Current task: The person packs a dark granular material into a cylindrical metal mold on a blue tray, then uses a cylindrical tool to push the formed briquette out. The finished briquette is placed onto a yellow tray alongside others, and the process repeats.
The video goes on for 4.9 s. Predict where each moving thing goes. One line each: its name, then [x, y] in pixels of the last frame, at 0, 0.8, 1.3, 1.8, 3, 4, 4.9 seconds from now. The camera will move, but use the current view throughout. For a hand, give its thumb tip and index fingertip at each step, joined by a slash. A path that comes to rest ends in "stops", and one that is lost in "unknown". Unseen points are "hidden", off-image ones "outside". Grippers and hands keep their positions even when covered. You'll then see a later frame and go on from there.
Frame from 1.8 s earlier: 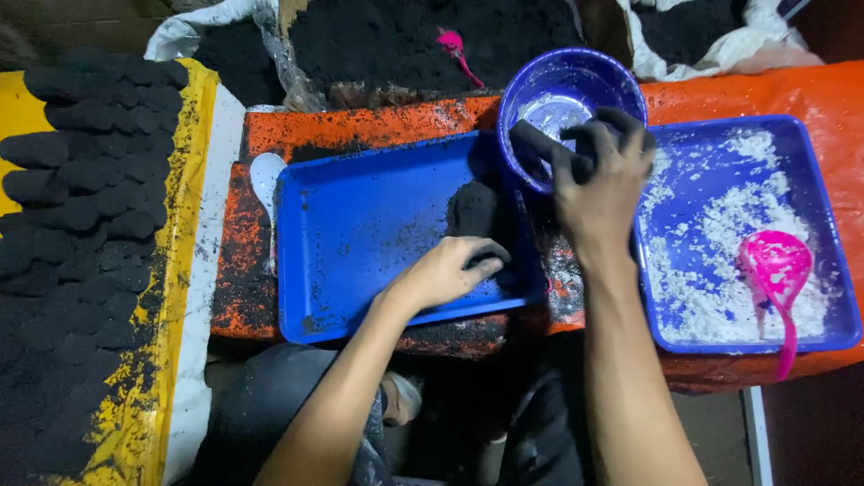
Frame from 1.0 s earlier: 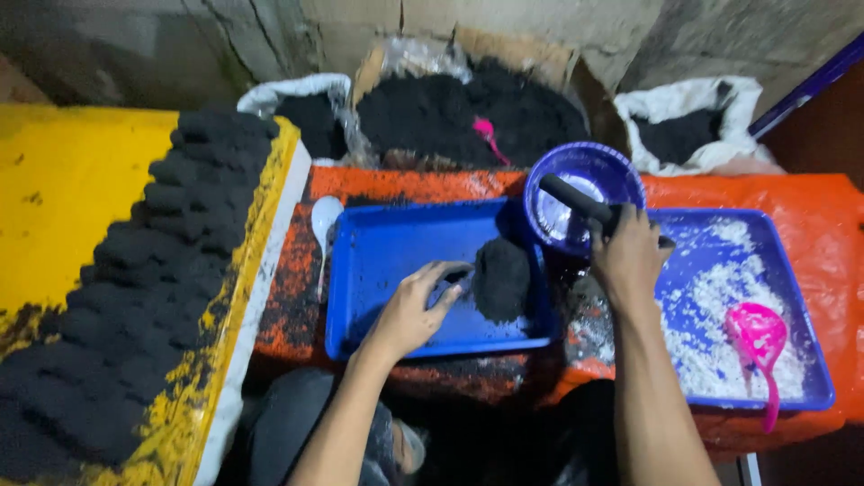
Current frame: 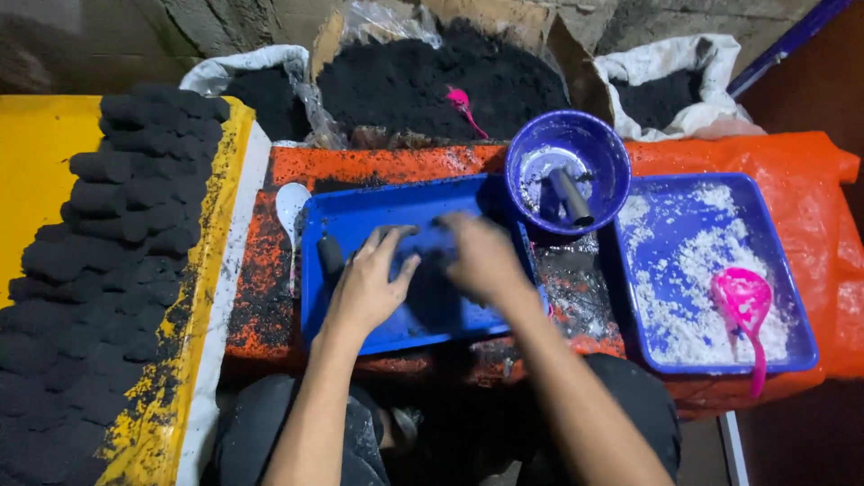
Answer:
cylindrical metal tube mold: [570, 197] [470, 211] [420, 257] [410, 258] stops
heap of dark granular material: [490, 262] [490, 262] [490, 262] [483, 262] [483, 262] [464, 268] [471, 262]
left hand: [415, 260]/[418, 234] [440, 272]/[436, 212] [425, 276]/[414, 245] [421, 274]/[403, 240] [424, 277]/[409, 242] [417, 283]/[409, 247] [419, 278]/[405, 249]
right hand: [452, 264]/[439, 221] [477, 239]/[488, 189] [449, 234]/[457, 210] [492, 257]/[479, 218] [494, 233]/[493, 231] [414, 224]/[414, 215] [489, 278]/[470, 232]

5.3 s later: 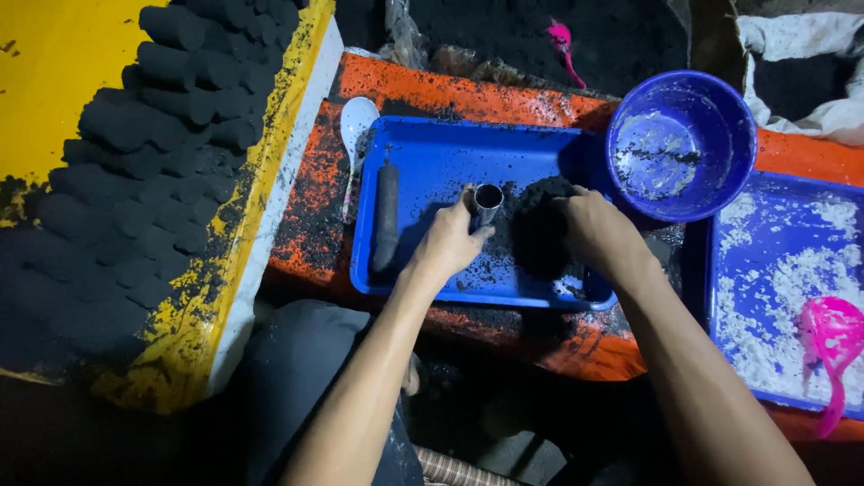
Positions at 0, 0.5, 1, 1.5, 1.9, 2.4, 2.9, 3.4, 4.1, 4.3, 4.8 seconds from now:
heap of dark granular material: [548, 227] [545, 234] [533, 234] [544, 233] [542, 232] [548, 251] [541, 246] [540, 235] [544, 252] [546, 251] [532, 252]
left hand: [490, 229]/[482, 201] [491, 231]/[483, 208] [480, 238]/[477, 228] [488, 231]/[480, 217] [495, 234]/[483, 218] [479, 239]/[479, 219] [491, 231]/[482, 218] [490, 235]/[480, 216] [478, 239]/[477, 214] [489, 234]/[480, 218] [494, 231]/[485, 209]
right hand: [573, 228]/[561, 213] [536, 188]/[540, 173] [503, 167]/[504, 148] [563, 258]/[550, 198] [570, 247]/[568, 241] [535, 169]/[531, 159] [553, 252]/[543, 186] [552, 269]/[536, 244] [530, 158]/[524, 152] [536, 178]/[539, 170] [539, 233]/[522, 216]

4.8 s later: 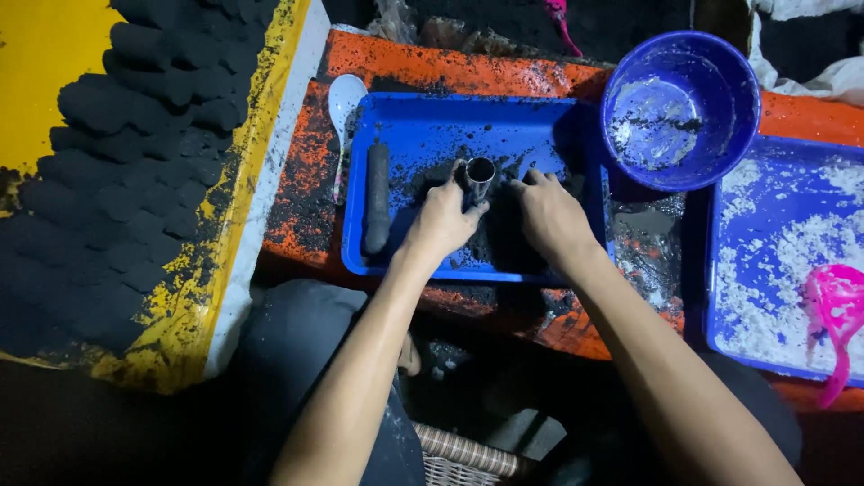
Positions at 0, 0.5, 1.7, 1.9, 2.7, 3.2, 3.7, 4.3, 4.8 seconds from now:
left hand: [481, 205]/[473, 184] [477, 209]/[470, 183] [481, 209]/[470, 203] [474, 212]/[464, 201] [483, 202]/[472, 203] [471, 211]/[467, 205] [477, 205]/[467, 204] [469, 215]/[465, 209] [462, 215]/[463, 206]
right hand: [530, 208]/[514, 191] [512, 134]/[515, 125] [530, 198]/[520, 184] [511, 141]/[505, 124] [559, 248]/[549, 231] [531, 117]/[519, 107] [519, 259]/[489, 230] [520, 135]/[515, 114] [494, 211]/[481, 175]

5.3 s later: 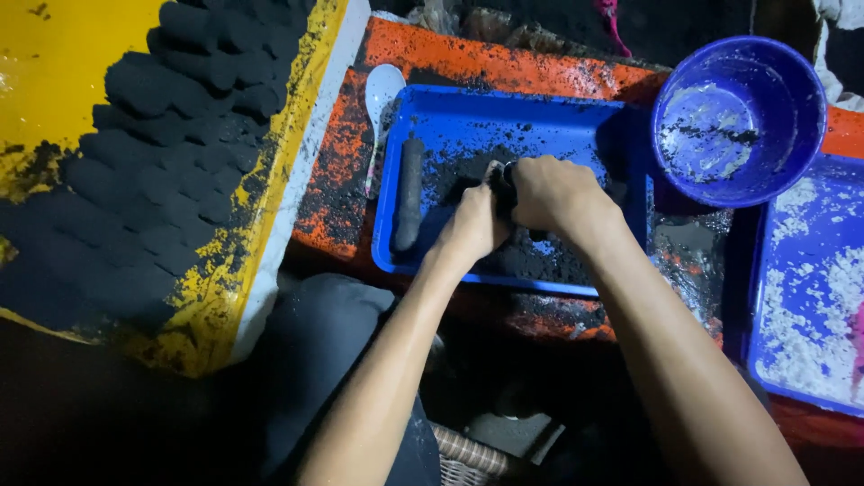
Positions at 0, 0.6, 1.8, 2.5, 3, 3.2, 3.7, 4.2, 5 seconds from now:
left hand: [496, 227]/[498, 204] [523, 208]/[509, 198] [509, 217]/[506, 212] [512, 217]/[502, 213] [517, 212]/[509, 205] [517, 211]/[507, 205] [515, 215]/[506, 206] [507, 217]/[507, 190] [511, 209]/[500, 200]
right hand: [517, 210]/[530, 203] [612, 230]/[598, 174] [535, 169]/[532, 156] [534, 164]/[527, 141] [580, 214]/[579, 206] [542, 269]/[550, 270] [581, 266]/[580, 256] [559, 151]/[540, 142] [503, 178]/[501, 150]

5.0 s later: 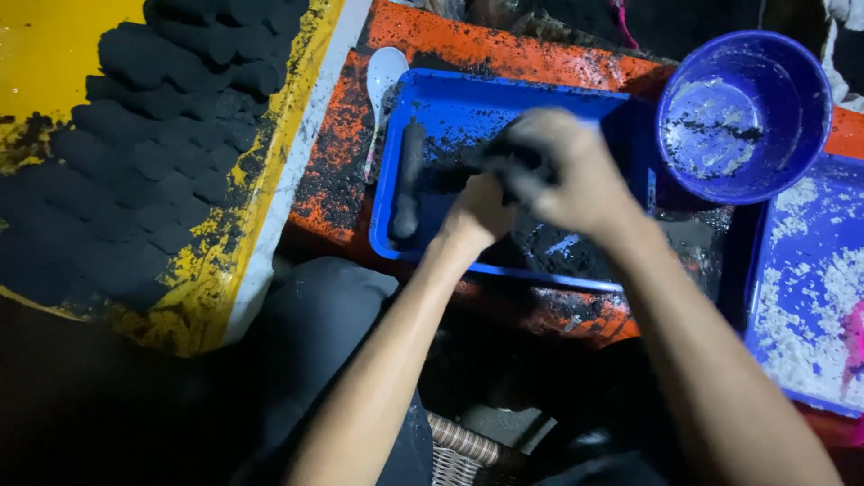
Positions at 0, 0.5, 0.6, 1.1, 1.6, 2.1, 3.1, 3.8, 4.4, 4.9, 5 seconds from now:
cylindrical metal tube mold: [514, 178] [517, 179] [520, 190] [517, 182] [501, 197] [512, 201] [502, 196] [501, 195] [497, 191] [522, 200] [529, 204]
dark cylindrical plunger rod: [408, 182] [408, 182] [404, 169] [587, 168] [550, 195] [533, 184] [522, 170] [498, 178] [514, 175] [604, 261] [593, 278]
left hand: [504, 204]/[494, 195] [476, 219]/[469, 214] [487, 222]/[479, 217] [507, 203]/[497, 194] [499, 211]/[492, 199] [506, 213]/[499, 205] [498, 213]/[493, 205] [498, 210]/[493, 202] [494, 216]/[482, 189] [501, 194]/[475, 172] [506, 190]/[488, 175]
right hand: [495, 171]/[493, 143] [406, 201]/[423, 207] [408, 187]/[424, 200] [643, 211]/[594, 139] [591, 212]/[508, 186] [526, 185]/[582, 194] [533, 158]/[547, 159] [516, 164]/[538, 175] [501, 192]/[551, 175] [594, 258]/[602, 260] [583, 289]/[589, 278]

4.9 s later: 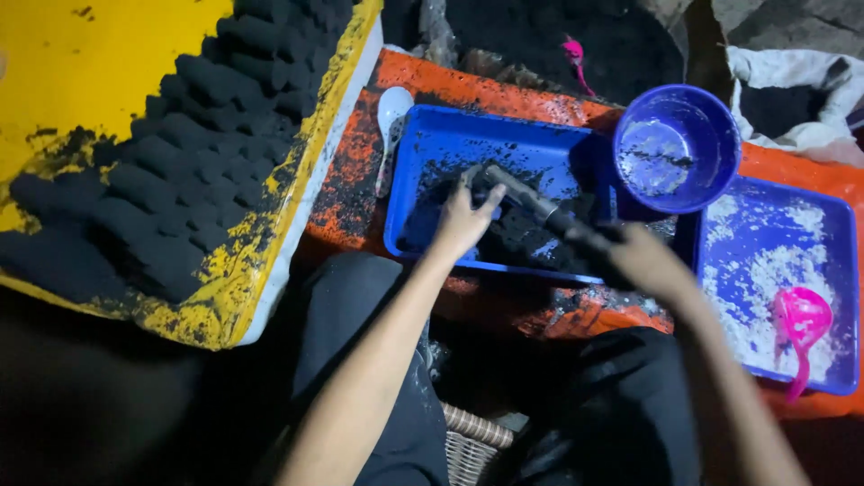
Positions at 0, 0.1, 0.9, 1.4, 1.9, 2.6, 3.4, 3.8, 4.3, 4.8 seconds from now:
cylindrical metal tube mold: [520, 193] [526, 197] [525, 192] [534, 187] [533, 190] [544, 179] [526, 176] [551, 196] [559, 201] [513, 200]
dark cylindrical plunger rod: [586, 239] [578, 254] [539, 263] [549, 259] [551, 262] [554, 255] [531, 256] [549, 258] [557, 258] [537, 260]
left hand: [504, 187]/[480, 174] [508, 184]/[489, 177] [557, 192]/[513, 195] [556, 206]/[516, 209] [542, 206]/[512, 209] [552, 197]/[541, 201] [515, 171]/[541, 189] [564, 200]/[562, 202] [562, 201]/[567, 205] [532, 178]/[522, 187]
right hand: [579, 235]/[584, 241] [571, 260]/[575, 256] [535, 264]/[535, 277] [533, 260]/[540, 263] [535, 261]/[537, 268] [551, 253]/[525, 262] [536, 252]/[518, 263] [540, 244]/[561, 226] [539, 237]/[577, 213] [525, 249]/[561, 220]

